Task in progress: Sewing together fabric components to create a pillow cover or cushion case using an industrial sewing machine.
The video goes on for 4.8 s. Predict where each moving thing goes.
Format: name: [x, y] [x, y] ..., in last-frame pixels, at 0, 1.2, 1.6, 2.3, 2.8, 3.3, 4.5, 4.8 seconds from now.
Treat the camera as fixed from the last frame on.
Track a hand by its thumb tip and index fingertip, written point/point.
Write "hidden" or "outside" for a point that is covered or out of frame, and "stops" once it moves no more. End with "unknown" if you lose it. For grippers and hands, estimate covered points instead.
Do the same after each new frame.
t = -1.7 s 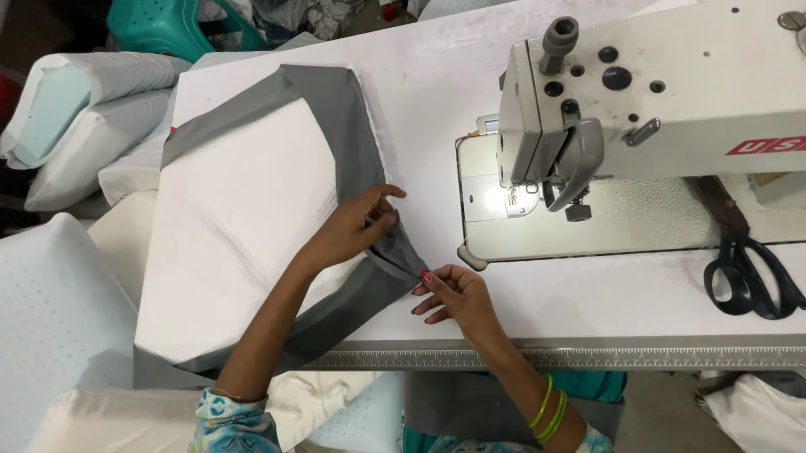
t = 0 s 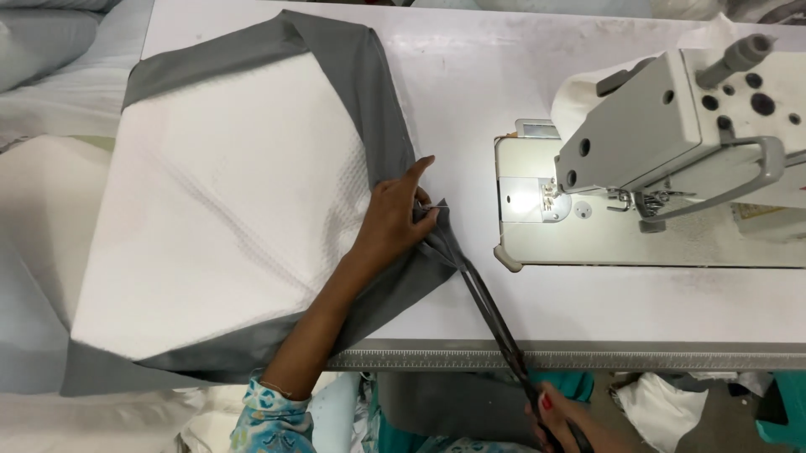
white pillow cover with grey border: [246, 201] [232, 206] [235, 203] [217, 213] [257, 299] [236, 323] [655, 421] outside
large black scissors: hidden [491, 305] [502, 312] [626, 272] [693, 251] [749, 275] stops
left hand: [435, 214]/[432, 160] [427, 203]/[391, 145] [428, 202]/[395, 146] [500, 253]/[489, 200] [368, 283]/[349, 252] [363, 266]/[349, 282] outside outside/[691, 440]

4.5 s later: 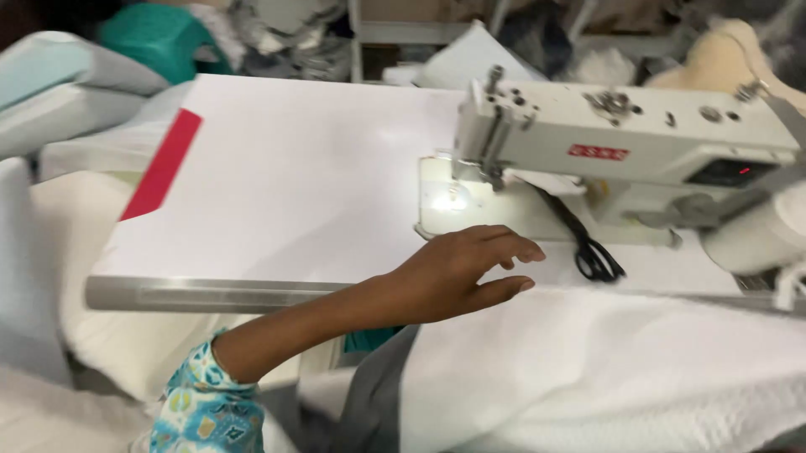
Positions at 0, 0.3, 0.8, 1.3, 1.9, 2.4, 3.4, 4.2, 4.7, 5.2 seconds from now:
white pillow cover with grey border: [567, 371] [536, 402] [506, 376] [539, 373] [543, 372] [549, 364] [542, 347] [522, 342] stops
left hand: [528, 293]/[538, 266] [525, 321]/[532, 296] [521, 331]/[535, 314] [559, 313]/[577, 282] [571, 311]/[592, 297] [584, 294]/[581, 267] [556, 284]/[548, 285] [536, 266]/[534, 273] [534, 263]/[534, 275] [525, 261]/[524, 274]
right hand: [764, 388]/[742, 365] [602, 389]/[600, 373] [591, 403]/[597, 391] [677, 402]/[696, 402] [679, 384]/[679, 367] [684, 362]/[709, 321] [660, 335]/[656, 317] [625, 323]/[633, 288] [634, 322]/[634, 314] [614, 322]/[615, 310]

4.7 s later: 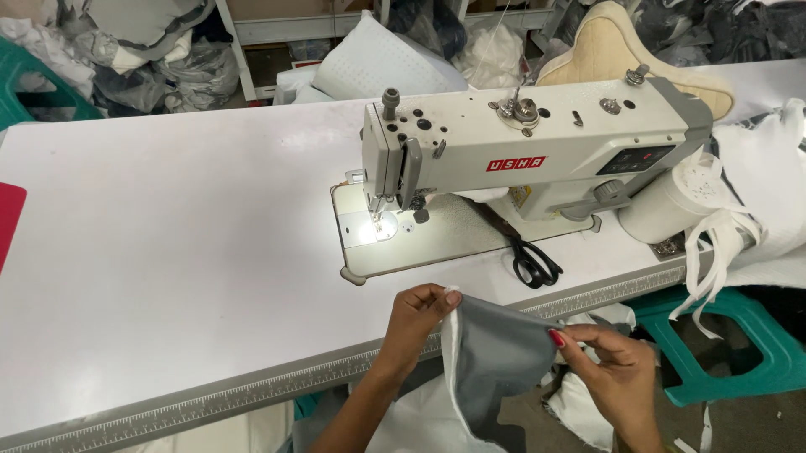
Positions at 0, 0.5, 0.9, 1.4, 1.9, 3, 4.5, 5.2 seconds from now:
white pillow cover with grey border: [466, 384] [463, 382] [463, 381] [493, 393] [458, 380] [437, 409] [427, 368] outside
large black scissors: [516, 242] [516, 242] [516, 242] [516, 242] [522, 238] [509, 395] [485, 243] [485, 243]
left hand: [456, 298]/[458, 308] [447, 295]/[449, 308] [447, 300]/[446, 311] [521, 344]/[516, 313] [404, 321]/[409, 325] [427, 324]/[429, 321] [371, 296]/[365, 289] unknown
right hand: [563, 340]/[561, 330] [544, 342]/[543, 328] [547, 340]/[552, 302] [537, 354]/[550, 325] [546, 268]/[548, 250] outside/[539, 406] [496, 415]/[458, 396] outside

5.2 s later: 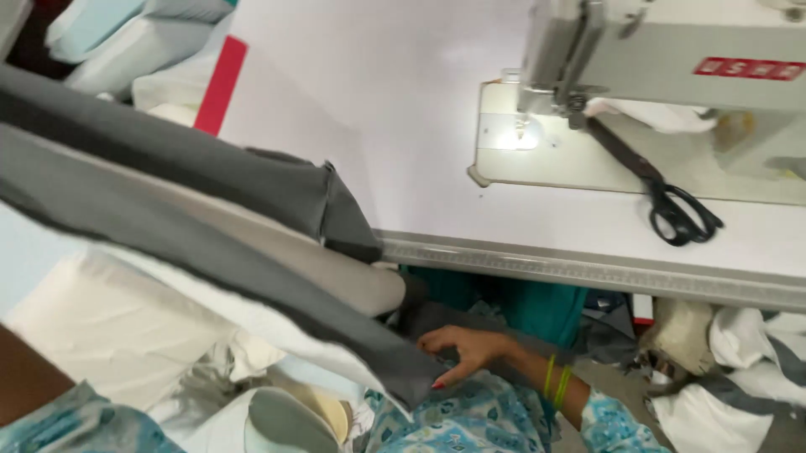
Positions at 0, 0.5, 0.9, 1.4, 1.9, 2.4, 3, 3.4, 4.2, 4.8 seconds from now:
white pillow cover with grey border: [227, 245] [297, 305] [340, 319] [305, 315] [298, 318] [299, 304] [327, 285] [332, 279] [326, 298] [344, 276]
right hand: [447, 383]/[435, 365] [398, 303]/[383, 278] [368, 278]/[363, 257] [361, 264]/[344, 217] [353, 237]/[321, 208] [365, 223]/[353, 202] [395, 205]/[391, 198] [395, 207]/[389, 183] [380, 235]/[375, 200] [687, 218]/[697, 198]

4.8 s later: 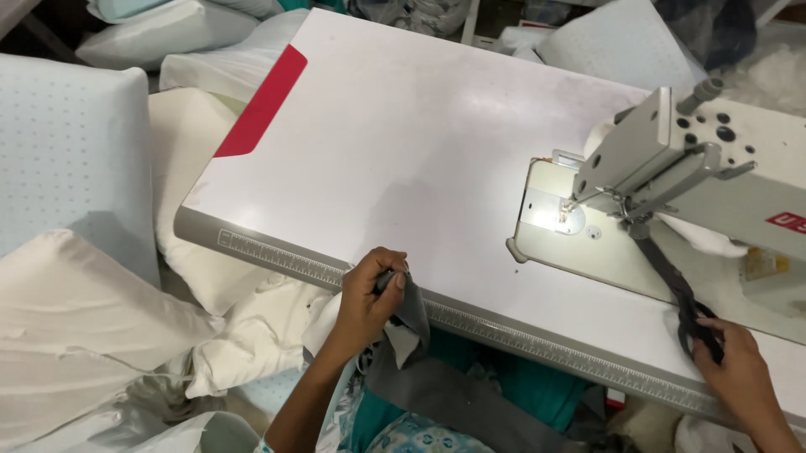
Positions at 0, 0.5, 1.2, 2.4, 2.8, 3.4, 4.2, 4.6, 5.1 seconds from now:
white pillow cover with grey border: [393, 330] [419, 328] [373, 327] [316, 246] [312, 251] [296, 290] [319, 318] [421, 325] [434, 330]
large black scissors: [683, 296] [617, 381] [533, 394] [683, 297] stops
left hand: [404, 277]/[405, 274] [457, 309]/[457, 304] [453, 320]/[449, 312] [214, 62]/[210, 103] unknown
right hand: [698, 341]/[709, 325] [625, 423]/[628, 416] outside/[554, 410] [464, 373]/[458, 331] [376, 349]/[367, 340] [381, 301]/[371, 276] [431, 282]/[431, 276] [537, 304]/[549, 274] [525, 289]/[521, 284]

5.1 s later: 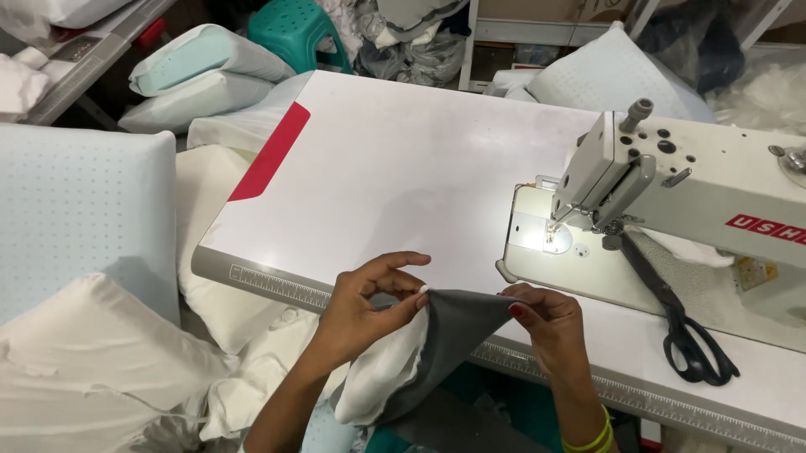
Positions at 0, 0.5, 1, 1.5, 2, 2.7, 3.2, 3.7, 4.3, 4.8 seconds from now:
white pillow cover with grey border: [422, 352] [413, 345] [386, 346] [406, 363] [408, 366] [407, 366] [407, 361] [518, 410] [484, 383] [484, 383]
large black scissors: [673, 310] [673, 310] [673, 310] [654, 295] [678, 329] outside [637, 403] [681, 296] [695, 315] [695, 315]
white textured fabric piece: [690, 249] [690, 249] [690, 249] [690, 249] [690, 249] [690, 249] [690, 249] [690, 249] [665, 253] [444, 65]
left hand: [426, 304]/[430, 262] [410, 289]/[409, 252] [448, 320]/[444, 292] [418, 321]/[422, 320] [485, 348]/[486, 346] [487, 354]/[488, 344] [502, 357]/[502, 357] outside [572, 158]/[567, 139] outside
right hand: [515, 306]/[510, 301] [504, 301]/[505, 281] [464, 320]/[472, 297] [642, 327]/[646, 306] [684, 369]/[689, 361] outside [641, 452]/[657, 444] [686, 334]/[697, 313] [658, 386]/[659, 368] [543, 311]/[569, 284]

